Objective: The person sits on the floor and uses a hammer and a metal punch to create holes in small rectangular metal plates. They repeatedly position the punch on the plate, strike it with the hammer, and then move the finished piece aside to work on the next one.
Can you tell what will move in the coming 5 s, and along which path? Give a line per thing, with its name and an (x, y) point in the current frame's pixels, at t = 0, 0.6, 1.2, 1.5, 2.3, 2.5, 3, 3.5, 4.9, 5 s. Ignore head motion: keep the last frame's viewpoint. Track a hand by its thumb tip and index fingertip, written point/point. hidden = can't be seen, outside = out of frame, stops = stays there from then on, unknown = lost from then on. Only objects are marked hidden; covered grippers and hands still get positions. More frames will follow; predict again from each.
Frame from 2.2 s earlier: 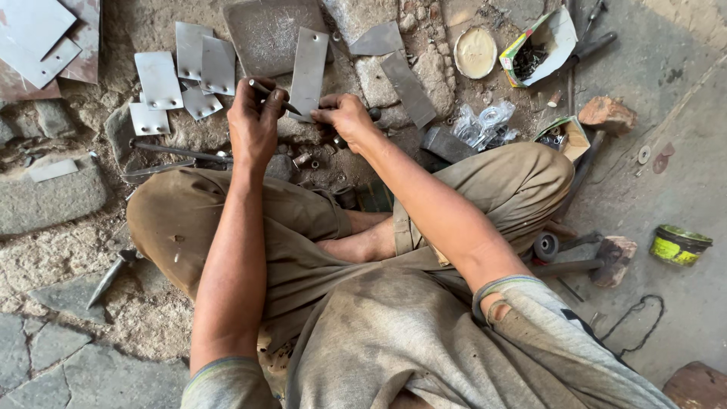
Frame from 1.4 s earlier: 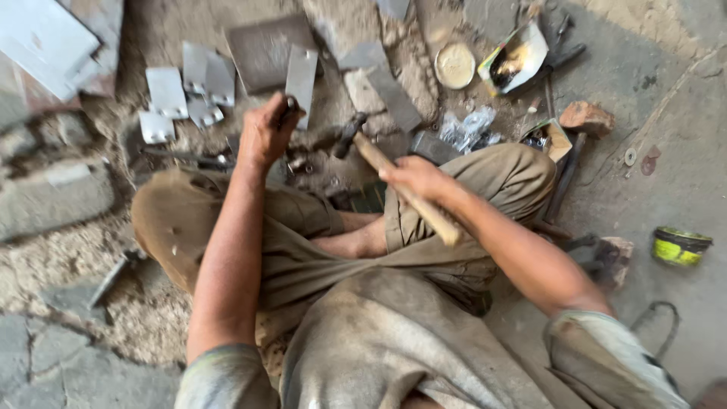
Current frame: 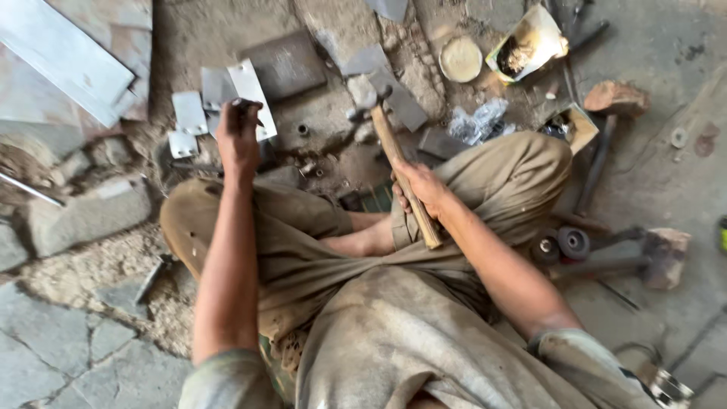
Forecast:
ball-peen hammer with wooden handle: (395, 159) (394, 159) (391, 149) (391, 149) (391, 149) (391, 149) (389, 157) (319, 103) (319, 108) (336, 108)
long metal plate with two holes: (252, 99) (247, 101) (252, 99) (231, 99) (60, 128) (143, 88) (269, 106) (278, 108) (270, 107) (260, 99)
rectangular metal plate with two holes: (190, 112) (190, 112) (190, 112) (190, 112) (158, 110) (155, 114) (145, 125) stops
rectangular metal plate with two holes: (218, 87) (218, 87) hidden hidden (157, 78) (159, 80) (165, 83) stops
left hand: (246, 103)/(246, 102) (242, 159)/(200, 141) (264, 127)/(225, 115) (255, 113)/(191, 96) (116, 117)/(53, 139) (182, 105)/(134, 90) (273, 111)/(257, 107) (283, 110)/(265, 111) (278, 111)/(262, 113) (259, 103)/(261, 106)
right hand: (396, 161)/(395, 179) (385, 159)/(385, 176) (339, 164)/(344, 127) (324, 191)/(307, 172) (170, 166)/(148, 133) (279, 141)/(271, 112) (391, 175)/(401, 178) (343, 118)/(351, 125) (343, 126)/(357, 137) (352, 128)/(366, 145)

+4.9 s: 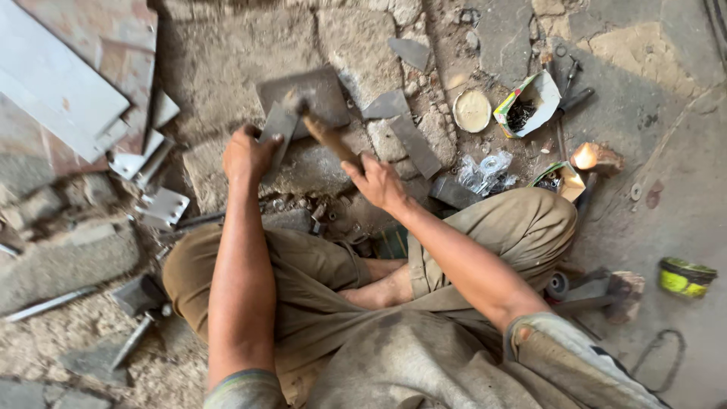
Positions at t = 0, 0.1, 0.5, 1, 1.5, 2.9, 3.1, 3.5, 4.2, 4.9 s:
ball-peen hammer with wooden handle: (337, 148) (353, 149) (368, 151) (352, 128) (352, 114) (397, 213) (400, 214) (404, 216) (400, 202) (405, 190)
long metal plate with two holes: (276, 136) (269, 130) (247, 107) (249, 110) (247, 110) (345, 203) stops
left hand: (281, 139)/(260, 137) (262, 130)/(261, 132) (258, 111)/(251, 113) (262, 108)/(252, 112) (261, 108)/(248, 113) (136, 197)/(130, 194) (128, 171)/(123, 171) (288, 98)/(296, 96) (170, 312)/(134, 311) (246, 198)/(234, 172)
right hand: (351, 162)/(360, 170) (360, 164)/(369, 179) (377, 166)/(379, 182) (366, 147)/(372, 163) (375, 147)/(369, 154) (395, 197)/(387, 225) (393, 203)/(384, 231) (397, 209)/(387, 238) (406, 179)/(393, 198) (433, 188)/(424, 193)

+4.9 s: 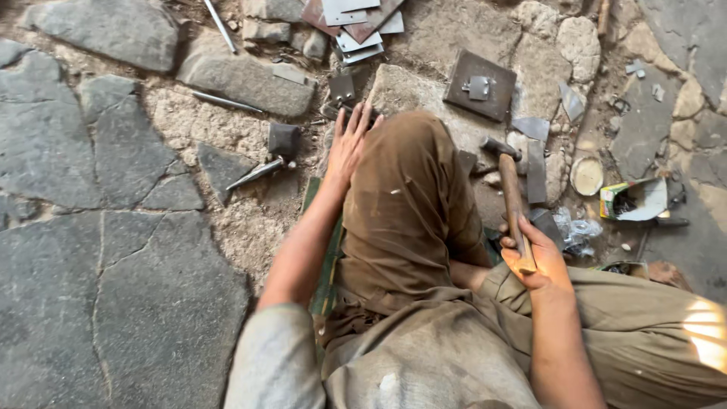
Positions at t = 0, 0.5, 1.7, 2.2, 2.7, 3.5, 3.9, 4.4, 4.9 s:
ball-peen hammer with wooden handle: (512, 200) (499, 196) (687, 330) (631, 314) (587, 283) (503, 215) (502, 213) (528, 185) (519, 149)
metal punch: hidden hidden hidden hidden (394, 67) (462, 70) (458, 80) (464, 86) (455, 85)
flat steel bar: (358, 114) (298, 75) (292, 78) stops
left hand: (371, 137)/(381, 111) (296, 120)/(297, 104) (392, 189)/(399, 177) (449, 230)/(460, 227) (392, 86)/(394, 81) (467, 76)/(467, 58) (463, 84)/(465, 73) (465, 97)/(478, 60) (460, 90)/(460, 44)
right hand: (524, 219)/(512, 220) (505, 212)/(496, 216) (653, 350)/(663, 323) (591, 336)/(602, 319) (554, 303)/(564, 288) (489, 239)/(494, 229) (488, 236)/(489, 233) (521, 209)/(514, 210) (521, 173)/(510, 179)

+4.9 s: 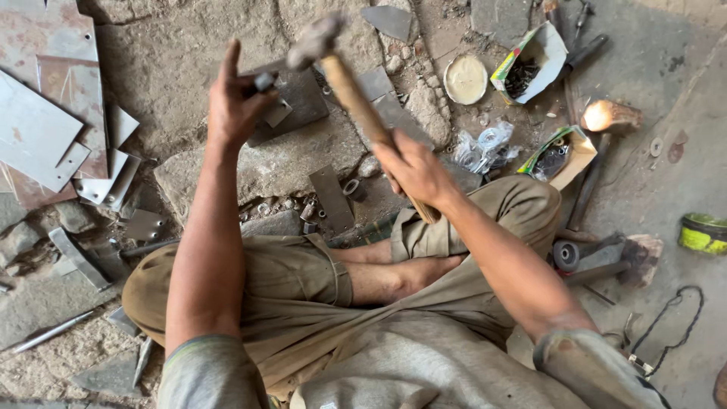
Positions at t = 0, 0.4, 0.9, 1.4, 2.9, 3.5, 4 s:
ball-peen hammer with wooden handle: (366, 119) (410, 171) (399, 187) (595, 173) (479, 191) (438, 202) (366, 126)
long metal plate with two holes: (332, 200) (332, 200) (332, 200) (332, 200) (342, 100) (352, 42) (352, 42)
metal punch: (262, 83) (266, 84) (274, 83) (281, 91) hidden hidden hidden
small notched metal plate with holes: (277, 111) (277, 111) (277, 111) (277, 111) (277, 111) (277, 111) (245, 108)
left hand: (271, 85)/(228, 36) (274, 90)/(266, 73) (281, 91)/(279, 75) (283, 99)/(268, 47) (301, 77)/(292, 73) (270, 128)/(227, 118) (244, 114)/(234, 111)
right hand: (381, 149)/(382, 150) (416, 195)/(407, 200) (408, 210)/(398, 215) (504, 207)/(468, 175) (483, 210)/(466, 216) (439, 212)/(433, 221) (388, 167)/(386, 171)

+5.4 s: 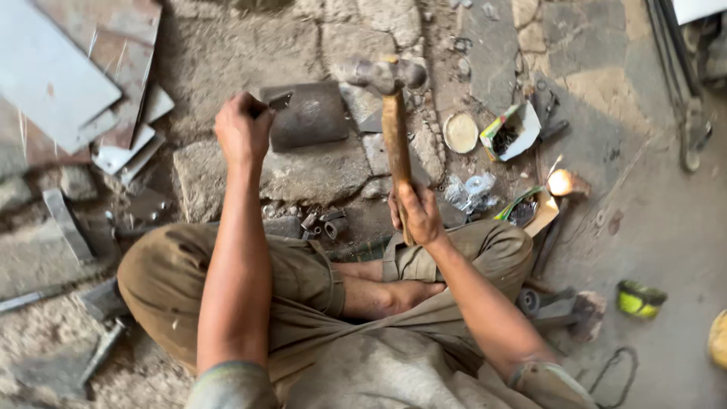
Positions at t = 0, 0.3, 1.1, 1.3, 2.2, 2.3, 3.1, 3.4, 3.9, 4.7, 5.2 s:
ball-peen hammer with wooden handle: (398, 145) (396, 161) (381, 160) (368, 149) (347, 144) (355, 144) (396, 205) (379, 214) (374, 221) (348, 151) (394, 136)
small notched metal plate with holes: (278, 101) (288, 116) (293, 120) (293, 120) (295, 119) (294, 122) (306, 113) stops
dark metal block: (103, 300) (103, 300) (103, 300) (103, 300) (103, 300) (103, 300) (103, 300) (93, 292) (23, 264) (288, 118) (299, 104)
left hand: (270, 115)/(263, 112) (275, 131)/(268, 121) (284, 131)/(256, 126) (283, 132)/(256, 128) (284, 131)/(253, 127) (283, 130)/(252, 125) (270, 141)/(236, 118) (93, 288)/(55, 304) (72, 250)/(27, 258) (301, 146)/(283, 103) (310, 128)/(292, 85)
right hand: (408, 191)/(392, 192) (408, 196)/(393, 199) (388, 192)/(379, 195) (382, 192)/(377, 198) (366, 180)/(367, 190) (367, 181)/(367, 187) (406, 207)/(391, 225) (385, 210)/(368, 218) (375, 209)/(366, 224) (365, 167)/(367, 171) (379, 157)/(377, 152)

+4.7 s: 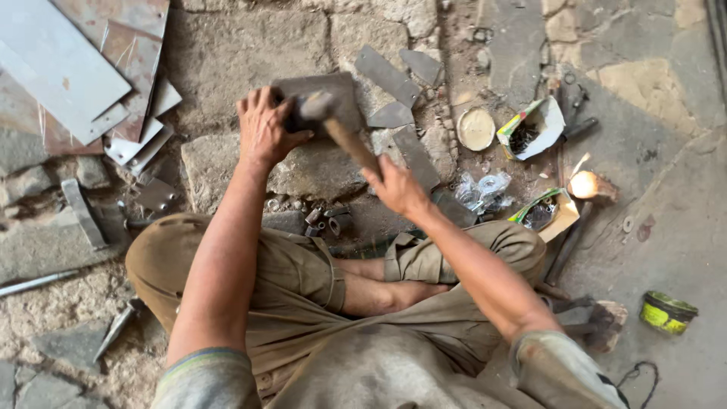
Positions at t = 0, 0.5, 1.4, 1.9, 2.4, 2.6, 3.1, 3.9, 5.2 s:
ball-peen hammer with wooden handle: (354, 148) (400, 134) (408, 141) (387, 223) (377, 222) (376, 222) (421, 165) (341, 155) (402, 215)
dark metal block: (298, 111) (308, 98) (295, 108) (304, 172) (298, 172) (298, 172) (302, 118) (289, 120) (261, 177)
left hand: (310, 140)/(293, 97) (319, 122)/(302, 79) (320, 139)/(298, 97) (310, 158)/(289, 126) (294, 109)/(287, 104) (302, 163)/(297, 137) (307, 148)/(290, 107) (294, 144)/(271, 103) (132, 188)/(113, 177)
right hand: (371, 164)/(373, 168) (383, 155)/(382, 150) (394, 167)/(385, 157) (390, 214)/(383, 235) (383, 217)/(373, 237) (383, 215)/(373, 236) (426, 193)/(415, 200) (355, 174)/(362, 179) (406, 207)/(394, 224)

